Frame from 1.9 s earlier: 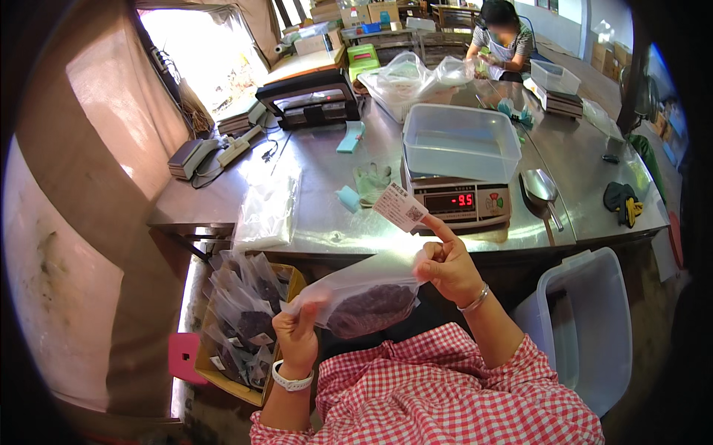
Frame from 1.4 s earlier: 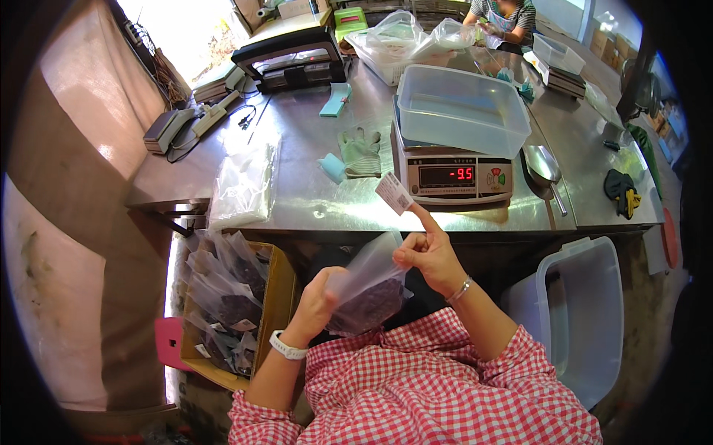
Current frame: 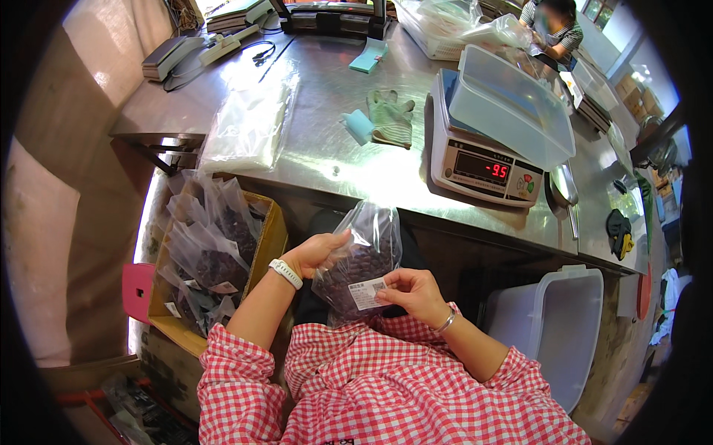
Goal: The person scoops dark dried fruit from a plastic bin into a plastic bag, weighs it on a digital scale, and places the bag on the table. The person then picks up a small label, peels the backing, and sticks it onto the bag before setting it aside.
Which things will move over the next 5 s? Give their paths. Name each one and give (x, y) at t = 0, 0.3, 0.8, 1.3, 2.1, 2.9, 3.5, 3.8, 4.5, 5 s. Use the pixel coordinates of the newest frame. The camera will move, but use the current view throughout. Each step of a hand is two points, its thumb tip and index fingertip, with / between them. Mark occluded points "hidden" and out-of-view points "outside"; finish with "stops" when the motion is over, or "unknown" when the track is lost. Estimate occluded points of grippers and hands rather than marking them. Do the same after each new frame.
clear bag of dark dried fruit: (359, 265) (357, 265) (357, 265) (289, 298) hidden hidden hidden hidden hidden hidden
small white printed label: (369, 294) (366, 292) (367, 289) (324, 324) hidden hidden hidden hidden hidden hidden
small blue label backing paper: (358, 126) (358, 126) (358, 126) (358, 126) hidden (546, 423) hidden hidden hidden hidden
large translucent plastic bin: (548, 334) (548, 334) (548, 334) (548, 334) (548, 334) (548, 334) (545, 351) (587, 387) (604, 388) (559, 361)
left hand: (345, 230)/(353, 247) (345, 230)/(352, 245) (342, 231)/(350, 246) (274, 313)/(281, 300) (207, 295)/(196, 290) (446, 304)/(456, 286) (502, 291)/(500, 286) (501, 331)/(503, 319) (515, 327)/(519, 323) (513, 312)/(512, 306)
right hand: (381, 292)/(378, 288) (380, 292)/(382, 282) (376, 301)/(383, 277) (420, 296)/(430, 259) (335, 141)/(337, 126) (548, 416)/(551, 414) (566, 410)/(558, 411) unknown

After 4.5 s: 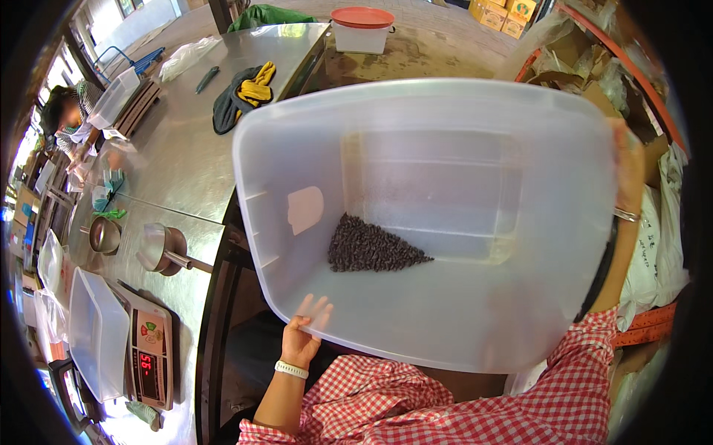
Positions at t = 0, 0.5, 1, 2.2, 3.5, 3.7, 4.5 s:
large translucent plastic bin: (423, 217) (374, 239) (357, 229) (297, 243) stops
left hand: (307, 322)/(312, 298) (294, 313)/(292, 304) (288, 301)/(291, 297) (278, 367)/(279, 358) (188, 444)/(181, 441) stops
right hand: (615, 121)/(605, 132) (506, 168)/(505, 185) (489, 168)/(488, 195) outside (59, 273)/(60, 267) (48, 281)/(41, 279) (65, 259)/(76, 253)

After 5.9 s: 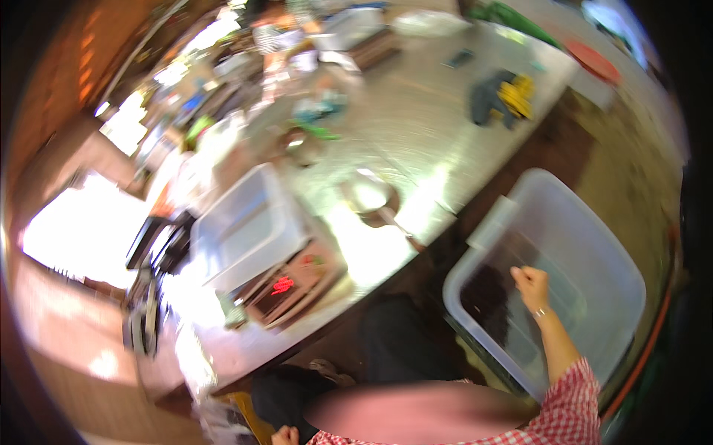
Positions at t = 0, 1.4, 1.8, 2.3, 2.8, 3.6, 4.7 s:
large translucent plastic bin: (543, 284) (543, 284) (543, 284) (543, 284) (543, 284) (543, 284) (577, 326)
left hand: (292, 428)/(291, 430) (215, 294)/(207, 290) (216, 294)/(208, 291) (214, 293)/(206, 290) (207, 292)/(201, 289) (176, 305)/(178, 301) (440, 370)/(450, 340)
right hand: (514, 269)/(525, 287) (196, 158)/(200, 155) (217, 165)/(214, 166) (193, 159)/(185, 157) (260, 123)/(268, 126) (517, 189)/(525, 209) unknown

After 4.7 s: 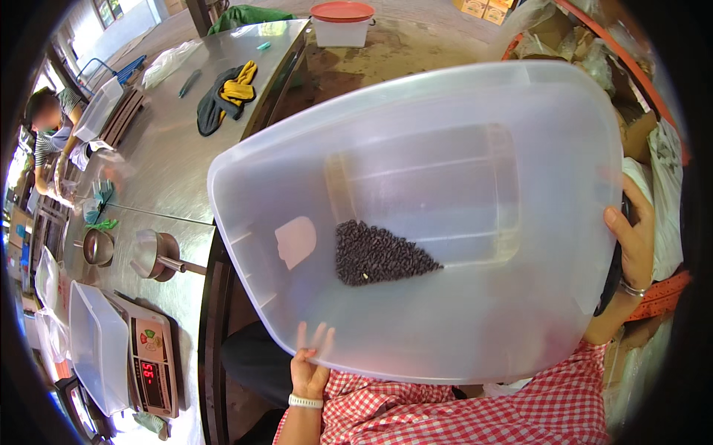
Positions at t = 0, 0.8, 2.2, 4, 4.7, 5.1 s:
large translucent plastic bin: (421, 222) (351, 238) (335, 234) (346, 242) (349, 228) (349, 228)
shiny metal scoop: (149, 255) (149, 255) (326, 293) (343, 240) (216, 233) (171, 217)
left hand: (313, 351)/(303, 321) (295, 314)/(293, 309) (295, 338)/(276, 318) (294, 324)/(281, 305) (251, 412)/(239, 405) outside
right hand: (608, 211)/(602, 173) (364, 185)/(364, 163) (364, 296)/(360, 290) (380, 255)/(379, 246) (250, 265)/(259, 263) (177, 242)/(184, 248)

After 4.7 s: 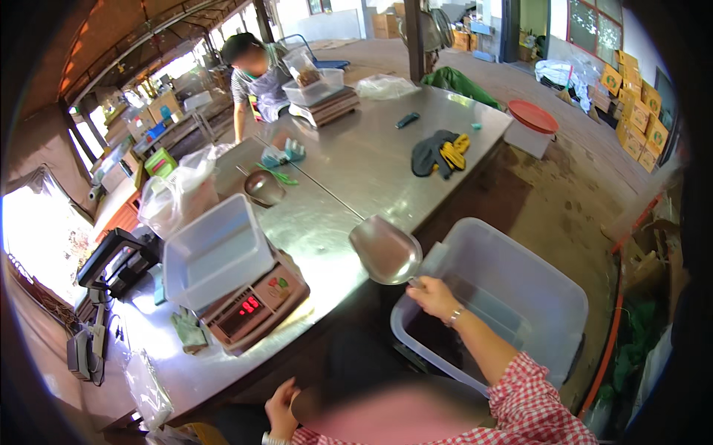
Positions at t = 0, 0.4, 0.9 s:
shiny metal scoop: (387, 251) (350, 214) (342, 230)
left hand: (299, 394)/(292, 382) (269, 433)/(267, 420) (247, 405)/(251, 398)
right hand: (409, 291)/(414, 294) (351, 237)/(354, 244) (454, 360)/(453, 371)

